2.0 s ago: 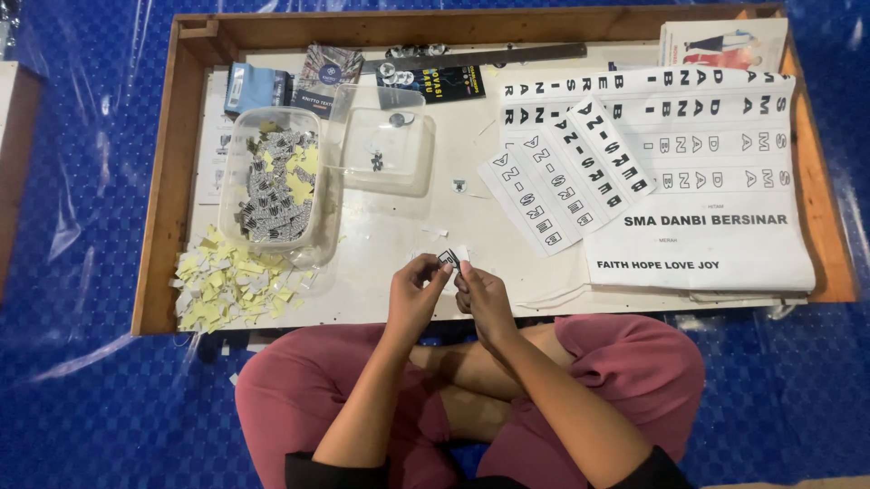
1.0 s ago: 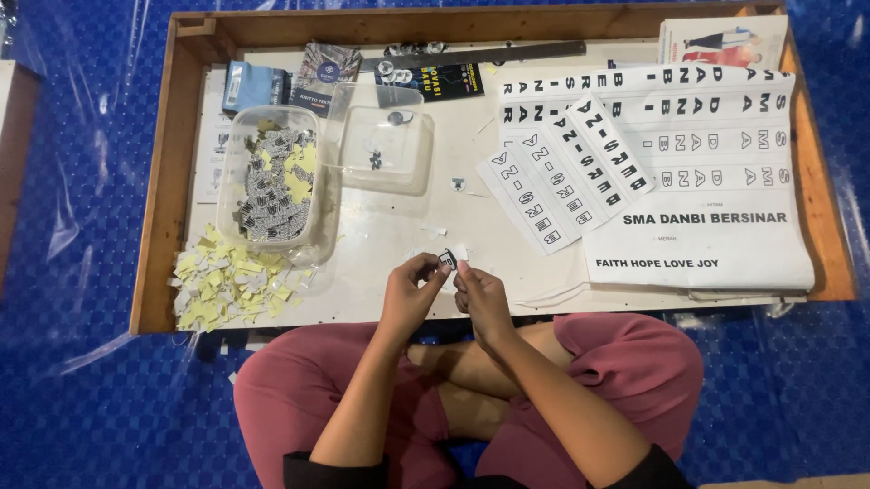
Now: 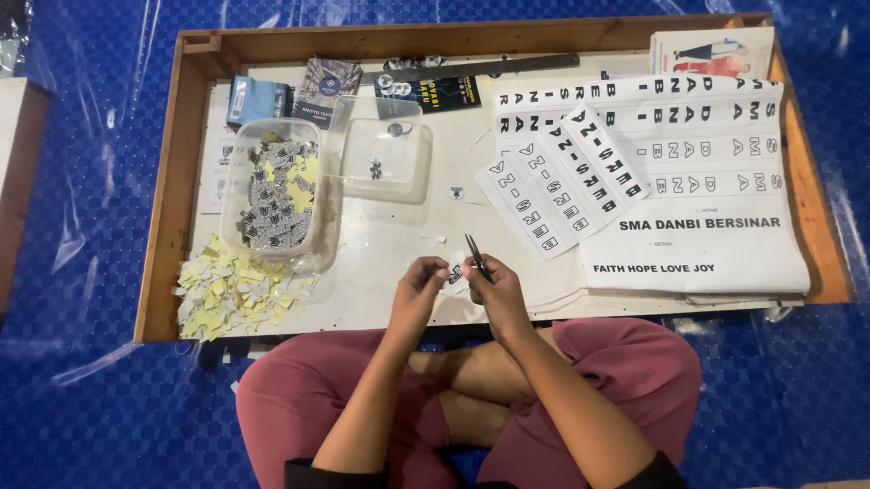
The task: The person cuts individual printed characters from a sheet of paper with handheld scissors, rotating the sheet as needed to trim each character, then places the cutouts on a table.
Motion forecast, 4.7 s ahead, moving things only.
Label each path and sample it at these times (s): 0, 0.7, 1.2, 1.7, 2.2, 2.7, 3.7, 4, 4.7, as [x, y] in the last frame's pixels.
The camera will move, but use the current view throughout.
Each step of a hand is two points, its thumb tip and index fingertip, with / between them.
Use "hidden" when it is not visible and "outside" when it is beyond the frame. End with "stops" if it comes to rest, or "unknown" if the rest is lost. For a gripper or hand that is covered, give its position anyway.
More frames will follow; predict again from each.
small black thread snips: [477, 258] [453, 276] [453, 276] [453, 277] [451, 276] [451, 276] [452, 276] [470, 258] [468, 264]
right hand: [462, 267]/[462, 267] [460, 265]/[453, 295] [460, 262]/[454, 296] [459, 265]/[452, 295] [459, 264]/[453, 296] [458, 264]/[453, 295] [457, 267]/[458, 296] [474, 255]/[464, 280] [456, 268]/[454, 274]

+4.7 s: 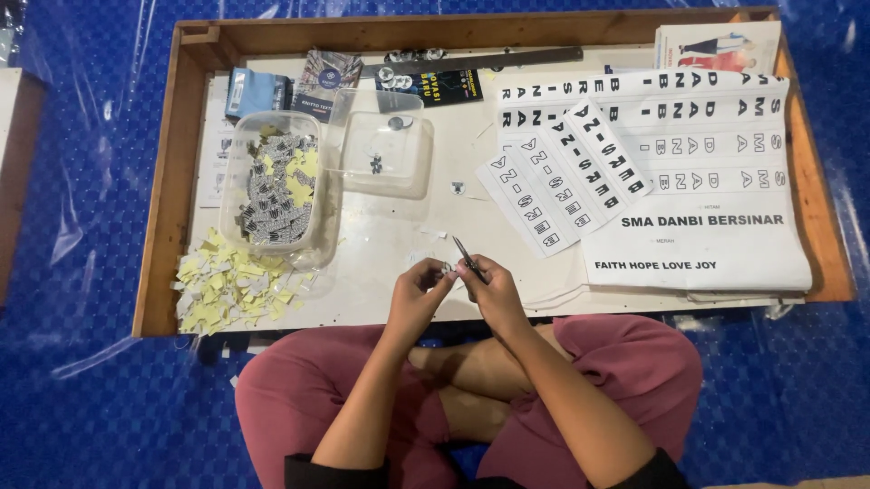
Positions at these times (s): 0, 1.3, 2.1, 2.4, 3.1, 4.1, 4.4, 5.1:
small black thread snips: [469, 261] [453, 269] [453, 270] [459, 268] [474, 262] [457, 271] stops
right hand: [457, 265]/[455, 271] [455, 270]/[461, 292] [455, 271]/[461, 292] [460, 266]/[465, 289] [457, 272]/[462, 268] [464, 256]/[461, 285] stops

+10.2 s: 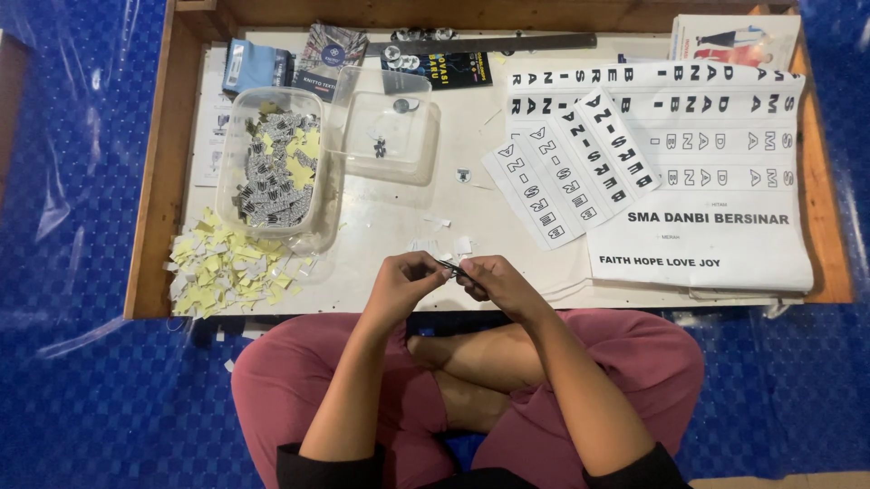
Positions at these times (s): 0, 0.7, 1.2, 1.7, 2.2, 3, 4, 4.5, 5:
small black thread snips: [458, 272] [459, 271] [461, 266] [462, 264] [463, 261] [461, 259] [482, 236] stops
small black-and-white paper letter cutout: [451, 272] [451, 272] [450, 270] [456, 265] [457, 262] [458, 261] [462, 254] [461, 247] [401, 166]
left hand: [450, 274]/[448, 273] [448, 273]/[447, 274] [448, 272]/[447, 273] [457, 265]/[453, 268] [459, 263]/[456, 267] [459, 262]/[457, 265] [460, 258]/[454, 257] [456, 248]/[453, 249] [402, 168]/[388, 156]
right hand: [460, 255]/[469, 286] [459, 255]/[469, 286] [464, 251]/[470, 283] [466, 246]/[471, 280] [470, 243]/[473, 278] [470, 245]/[472, 277] [469, 242]/[468, 251] [466, 243]/[464, 247] [474, 238]/[468, 245]

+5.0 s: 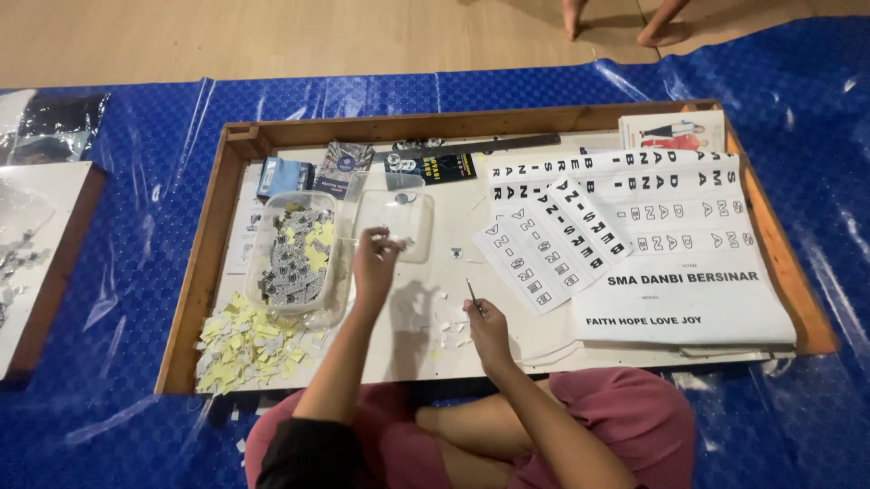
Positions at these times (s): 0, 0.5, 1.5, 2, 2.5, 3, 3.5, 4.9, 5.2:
small black thread snips: [474, 299] [473, 298] [526, 289] [551, 304] [555, 298] [545, 290] [494, 283] [519, 280] [526, 284]
small black-and-white paper letter cutout: [401, 244] [391, 228] hidden hidden hidden hidden hidden hidden hidden
small paper sheet printed with BERSINA rows: [551, 243] [551, 243] [551, 243] [550, 242] [545, 237] [535, 241] [529, 238] [435, 301] [418, 295]
left hand: [402, 247]/[390, 237] [390, 220]/[384, 216] [575, 318]/[561, 296] unknown
right hand: [468, 303]/[463, 311] [467, 300]/[463, 307] [519, 294]/[508, 300] [522, 295]/[554, 303] [533, 286]/[550, 301] [524, 282]/[539, 293] [495, 293]/[506, 288] [504, 285]/[505, 287] [503, 290]/[508, 287]

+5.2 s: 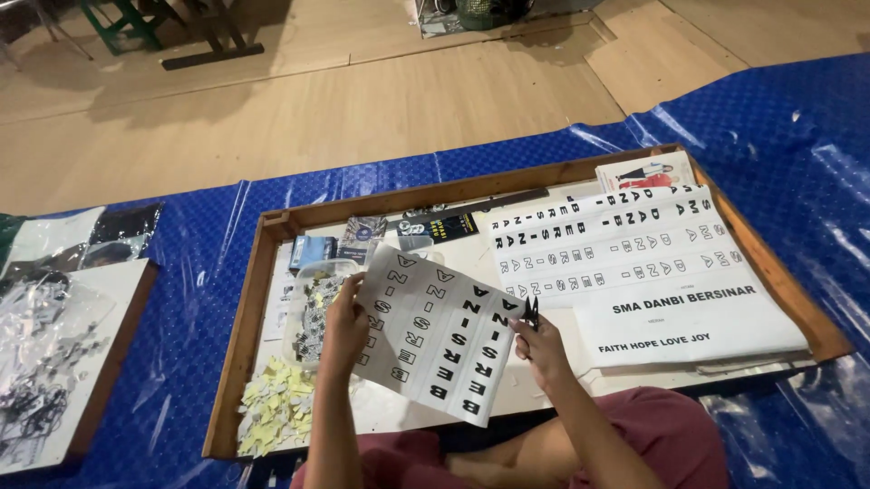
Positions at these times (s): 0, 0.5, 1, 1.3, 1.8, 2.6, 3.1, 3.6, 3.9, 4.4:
small black thread snips: [531, 316] [543, 332] [536, 336] [512, 340] [480, 346] [487, 340] [498, 344] [499, 346] stops
small paper sheet printed with BERSINA rows: [435, 336] [462, 277] [470, 265] [433, 258] [394, 258] [413, 277] [431, 281] [432, 280] [437, 279] [442, 283]
left hand: [366, 310]/[367, 279] [465, 363]/[450, 329] [502, 357]/[487, 340] [466, 333]/[460, 349] [444, 320]/[449, 330] [456, 325]/[455, 333] [473, 336]/[451, 330] [475, 336]/[469, 336] [480, 337]/[466, 330] [484, 345]/[476, 341]
right hand: [511, 324]/[516, 321] [522, 327]/[529, 333] [516, 332]/[523, 343] [498, 343]/[501, 348] [488, 345]/[470, 359] [493, 340]/[485, 357] [499, 334]/[497, 360] [500, 335]/[504, 361] stops

